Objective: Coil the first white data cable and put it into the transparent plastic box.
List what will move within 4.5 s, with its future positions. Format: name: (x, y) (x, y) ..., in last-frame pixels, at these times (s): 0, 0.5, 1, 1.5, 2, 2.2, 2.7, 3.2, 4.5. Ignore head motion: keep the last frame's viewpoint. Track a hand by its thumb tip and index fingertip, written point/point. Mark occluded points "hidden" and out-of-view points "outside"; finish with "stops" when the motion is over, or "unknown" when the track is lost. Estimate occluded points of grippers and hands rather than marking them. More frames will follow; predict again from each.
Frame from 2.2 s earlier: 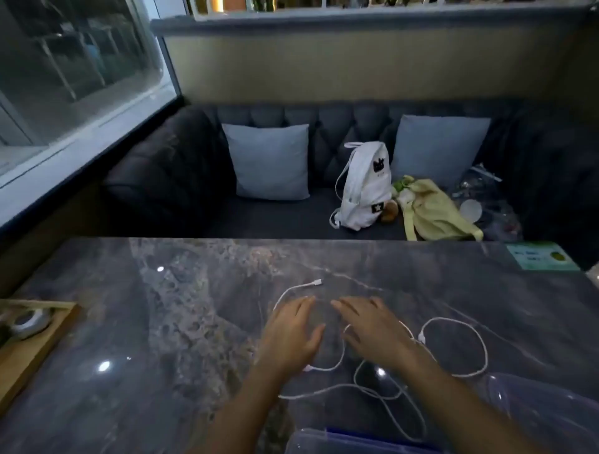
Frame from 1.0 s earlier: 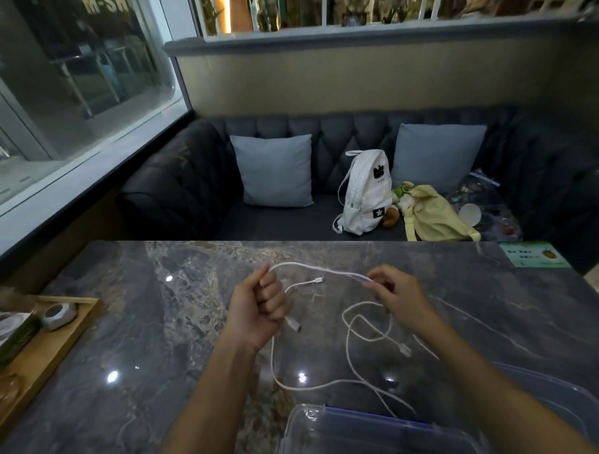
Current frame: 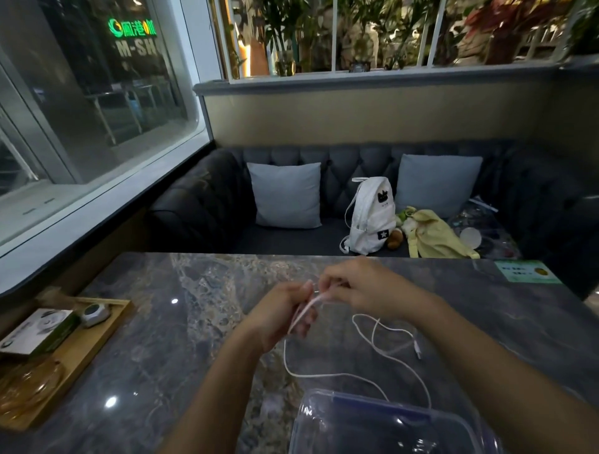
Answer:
white data cable: (351, 314) (332, 292) (327, 312) (332, 323) (303, 282) (292, 277) (299, 324) (310, 311) (299, 322)
left hand: (312, 284)/(317, 303) (276, 267)/(254, 289) (300, 267)/(277, 299) (310, 272)/(309, 297) (268, 265)/(258, 280) (252, 261)/(250, 267) (301, 278)/(312, 303) (295, 283)/(287, 307) (308, 290)/(310, 318)
right hand: (320, 294)/(318, 296) (351, 272)/(341, 272) (314, 284)/(309, 285) (317, 284)/(321, 300) (366, 260)/(357, 247) (382, 287)/(351, 266) (300, 313)/(296, 316) (338, 269)/(332, 265) (299, 304)/(300, 304)

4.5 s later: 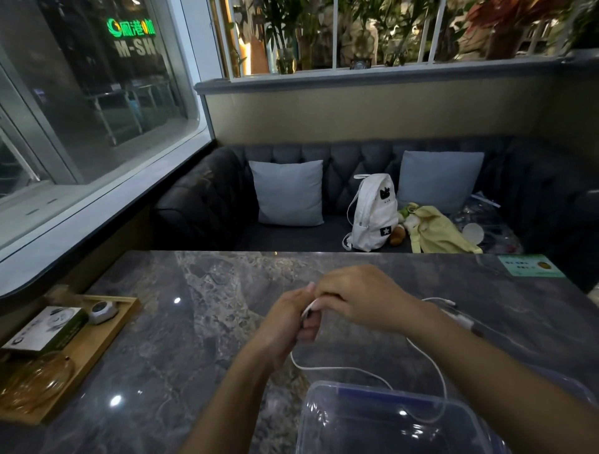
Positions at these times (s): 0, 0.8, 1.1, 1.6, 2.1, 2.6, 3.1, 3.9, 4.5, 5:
white data cable: (309, 314) (325, 322) (325, 317) (328, 323) (320, 317) (318, 312) (328, 318) (341, 331) (359, 344) (363, 332)
left hand: (315, 283)/(318, 310) (318, 277)/(295, 305) (312, 282)/(303, 306) (325, 277)/(324, 307) (305, 280)/(297, 307) (301, 285)/(298, 307) (314, 290)/(304, 309) (331, 293)/(320, 317) (349, 294)/(350, 326) (344, 349)/(355, 335)
right hand: (308, 296)/(308, 297) (323, 279)/(331, 299) (322, 277)/(331, 297) (324, 281)/(327, 301) (343, 316)/(351, 326) (329, 298)/(331, 299) (330, 322)/(321, 300) (377, 311)/(379, 325) (354, 315)/(358, 331) (366, 305)/(366, 319)

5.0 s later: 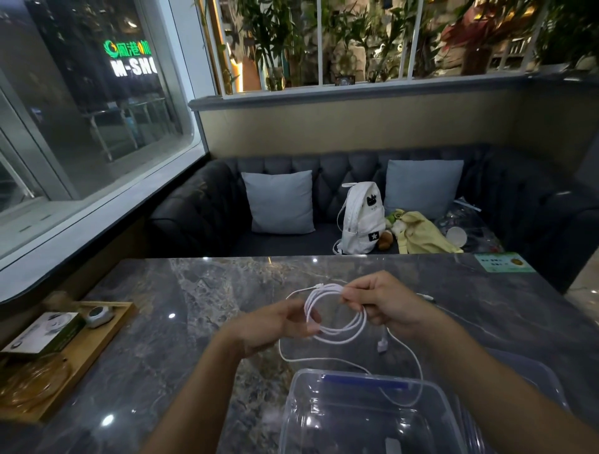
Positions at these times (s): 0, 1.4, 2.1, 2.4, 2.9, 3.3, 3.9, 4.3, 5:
white data cable: (336, 315) (336, 304) (323, 313) (324, 324) (323, 328) (333, 325) (337, 340) (341, 336) (344, 330)
left hand: (320, 330)/(330, 318) (312, 299)/(319, 290) (301, 303)/(305, 298) (294, 314)/(308, 306) (314, 303)/(318, 316) (323, 300)/(325, 313) (327, 310)/(333, 322) (331, 306)/(340, 318) (337, 318)/(316, 324)
right hand: (339, 291)/(338, 302) (344, 288)/(340, 296) (336, 313)/(334, 317) (343, 323)/(338, 330) (347, 316)/(341, 321) (336, 316)/(344, 294) (337, 333)/(334, 322) (344, 309)/(345, 312) (341, 297)/(339, 302)

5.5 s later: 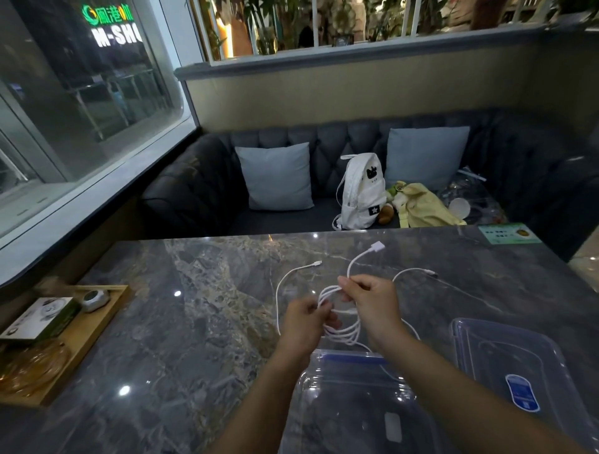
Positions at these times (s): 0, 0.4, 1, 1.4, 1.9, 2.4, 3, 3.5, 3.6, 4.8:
white data cable: (341, 313) (345, 318) (344, 321) (353, 337) (360, 348) (372, 367) (379, 384) (394, 381) (396, 374) (359, 357)
left hand: (328, 305)/(336, 313) (332, 315)/(330, 295) (325, 297)/(326, 300) (333, 309)/(338, 296) (342, 315)/(349, 328) (358, 327)/(368, 340) (367, 335)/(382, 352) (376, 342)/(383, 357) (380, 337)/(389, 349) (351, 359)/(361, 357)
right hand: (338, 278)/(336, 288) (346, 283)/(344, 296) (347, 290)/(345, 303) (354, 313)/(356, 335) (360, 325)/(357, 333) (368, 345)/(364, 333) (380, 356)/(369, 344) (389, 353)/(397, 354) (387, 345)/(401, 348) (370, 353)/(351, 328)

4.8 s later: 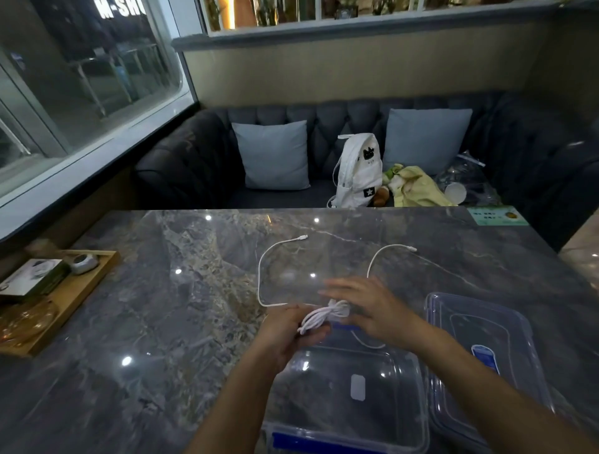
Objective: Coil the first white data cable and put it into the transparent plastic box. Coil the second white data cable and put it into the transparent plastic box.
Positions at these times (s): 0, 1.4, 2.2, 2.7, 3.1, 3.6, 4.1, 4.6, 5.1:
white data cable: (323, 316) (303, 357) (298, 359) stops
white data cable: (339, 311) (339, 311) (339, 311) (314, 302) (340, 234) (336, 224) (315, 224) (304, 244) (278, 271)
left hand: (319, 320)/(328, 318) (295, 345)/(292, 335) (287, 278)/(286, 274) (288, 281)/(284, 289) (267, 246)/(264, 258) (258, 226)/(253, 245) (219, 206)/(215, 216) (201, 207)/(204, 210) (253, 233)/(259, 246)
right hand: (336, 314)/(320, 290) (315, 356)/(319, 360) (296, 283)/(299, 276) (291, 284)/(291, 291) (332, 223)/(332, 224) (323, 213)/(322, 218) (308, 214)/(299, 211) (319, 247)/(302, 238) (255, 252)/(251, 254)

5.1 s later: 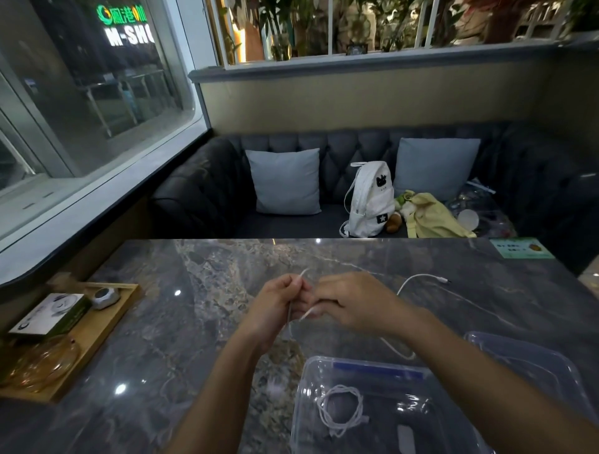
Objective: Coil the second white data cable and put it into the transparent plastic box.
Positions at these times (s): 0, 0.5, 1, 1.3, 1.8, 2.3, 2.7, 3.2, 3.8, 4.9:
white data cable: (314, 310) (322, 302) (322, 322) (307, 300) (274, 288) (298, 316) (319, 315) (298, 295) (267, 299) (305, 318)
left hand: (301, 278)/(311, 293) (302, 275)/(292, 300) (317, 281)/(312, 303) (287, 272)/(276, 293) (231, 265)/(230, 284) (293, 272)/(304, 297) (314, 282)/(317, 310) (278, 274)/(265, 291) (236, 267)/(243, 285) (297, 287)/(280, 321)
right hand: (310, 302)/(305, 303) (320, 276)/(315, 280) (318, 286)/(316, 301) (341, 285)/(334, 278) (354, 309)/(319, 297) (297, 315)/(293, 313) (321, 291)/(322, 287) (347, 273)/(343, 275) (333, 307)/(323, 311) (321, 302)/(323, 309)

